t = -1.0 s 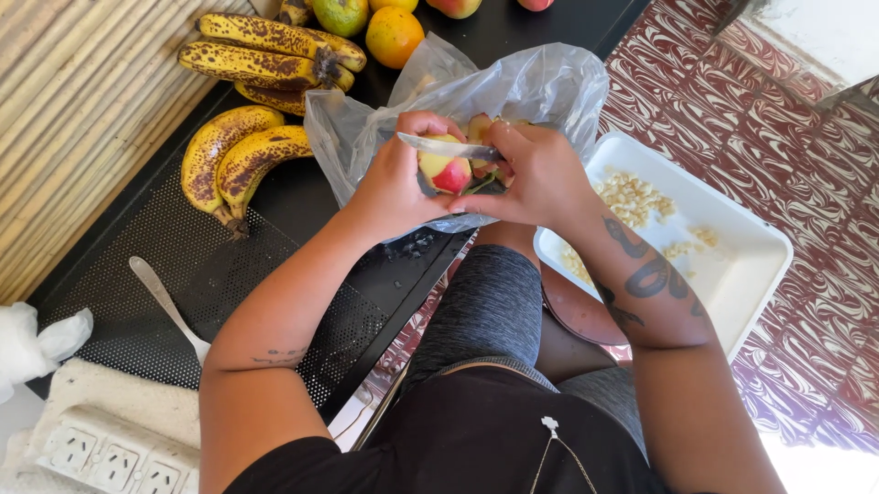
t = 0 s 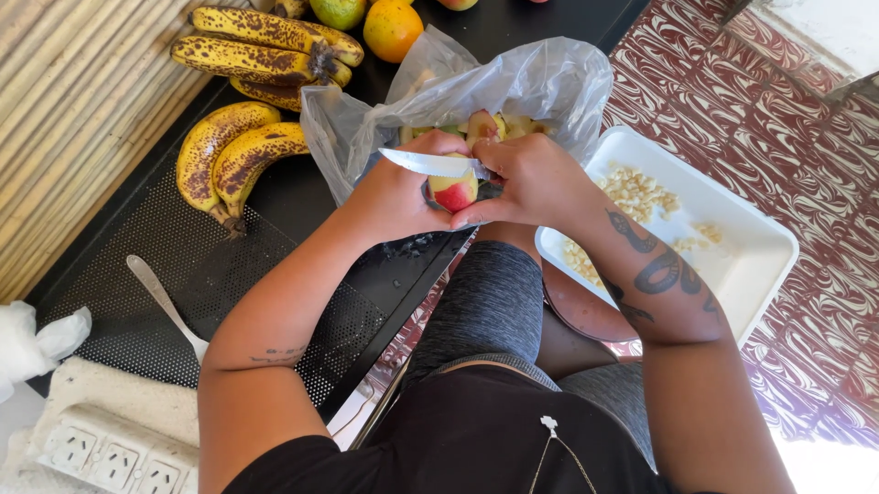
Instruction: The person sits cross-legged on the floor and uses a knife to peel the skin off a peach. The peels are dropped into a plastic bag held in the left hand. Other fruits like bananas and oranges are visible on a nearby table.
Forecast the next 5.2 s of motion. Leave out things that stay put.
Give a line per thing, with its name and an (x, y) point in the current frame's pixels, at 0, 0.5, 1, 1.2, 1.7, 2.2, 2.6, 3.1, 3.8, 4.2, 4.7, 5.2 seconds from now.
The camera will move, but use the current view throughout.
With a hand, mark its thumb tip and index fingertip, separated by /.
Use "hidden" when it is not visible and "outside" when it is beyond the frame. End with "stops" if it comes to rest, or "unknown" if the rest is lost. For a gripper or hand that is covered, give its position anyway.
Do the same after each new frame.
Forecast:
peach: (453, 184) (448, 174) (442, 160) (426, 140) (428, 139) (445, 171) (446, 175) (446, 175) (439, 163) (438, 162) (437, 156) (444, 173)
knife with dark handle: (453, 167) (448, 185) (447, 181) (455, 162) (494, 164) (457, 147) (455, 155) (449, 172) (441, 180) (465, 157) (473, 135) (456, 155)
left hand: (472, 222)/(464, 150) (466, 210)/(460, 152) (461, 204)/(455, 154) (449, 174)/(443, 129) (459, 175)/(436, 110) (464, 202)/(462, 134) (464, 208)/(464, 139) (463, 211)/(466, 149) (464, 208)/(456, 160) (465, 199)/(449, 153) (467, 200)/(445, 129) (459, 210)/(464, 139)
right hand: (454, 228)/(486, 177) (455, 218)/(489, 183) (459, 196)/(488, 179) (471, 161)/(502, 196) (505, 98)/(490, 181) (443, 209)/(480, 157) (447, 215)/(485, 167) (445, 211)/(487, 182) (452, 191)/(494, 196) (477, 148)/(497, 218) (485, 142)/(484, 184) (444, 205)/(482, 169)

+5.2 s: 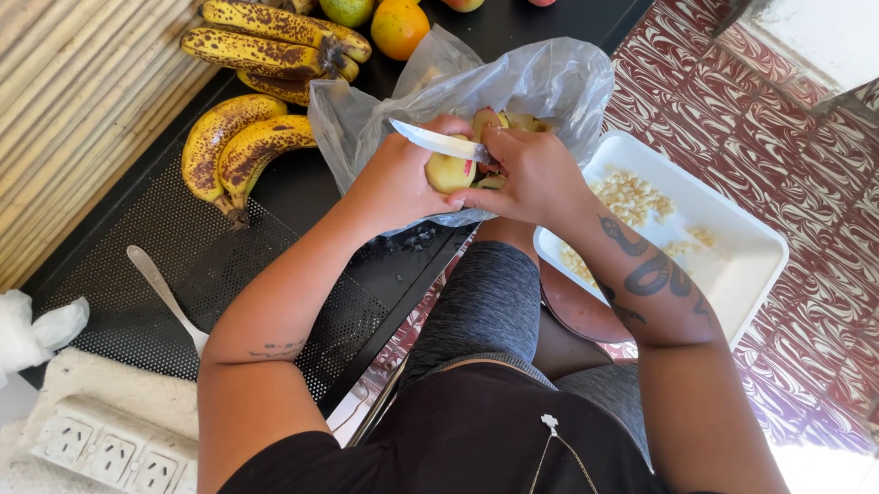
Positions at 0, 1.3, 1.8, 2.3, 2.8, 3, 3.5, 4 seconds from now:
peach: (450, 166) (442, 138) (442, 141) (444, 146) (428, 132) (430, 131) (438, 145) (356, 199)
knife with dark handle: (463, 148) (504, 114) (466, 132) (458, 145) (495, 122) (496, 125) (506, 132) (496, 139)
left hand: (464, 203)/(472, 132) (468, 171)/(463, 108) (453, 175)/(453, 117) (465, 176)/(453, 116) (425, 128)/(437, 101) (426, 118)/(439, 102) (456, 145)/(460, 120) (321, 152)/(371, 171)
right hand: (450, 198)/(488, 163) (493, 133)/(524, 159) (450, 178)/(480, 175) (455, 183)/(477, 178) (494, 139)/(490, 171) (484, 141)/(513, 172) (493, 174)/(503, 162) (493, 183)/(508, 175)

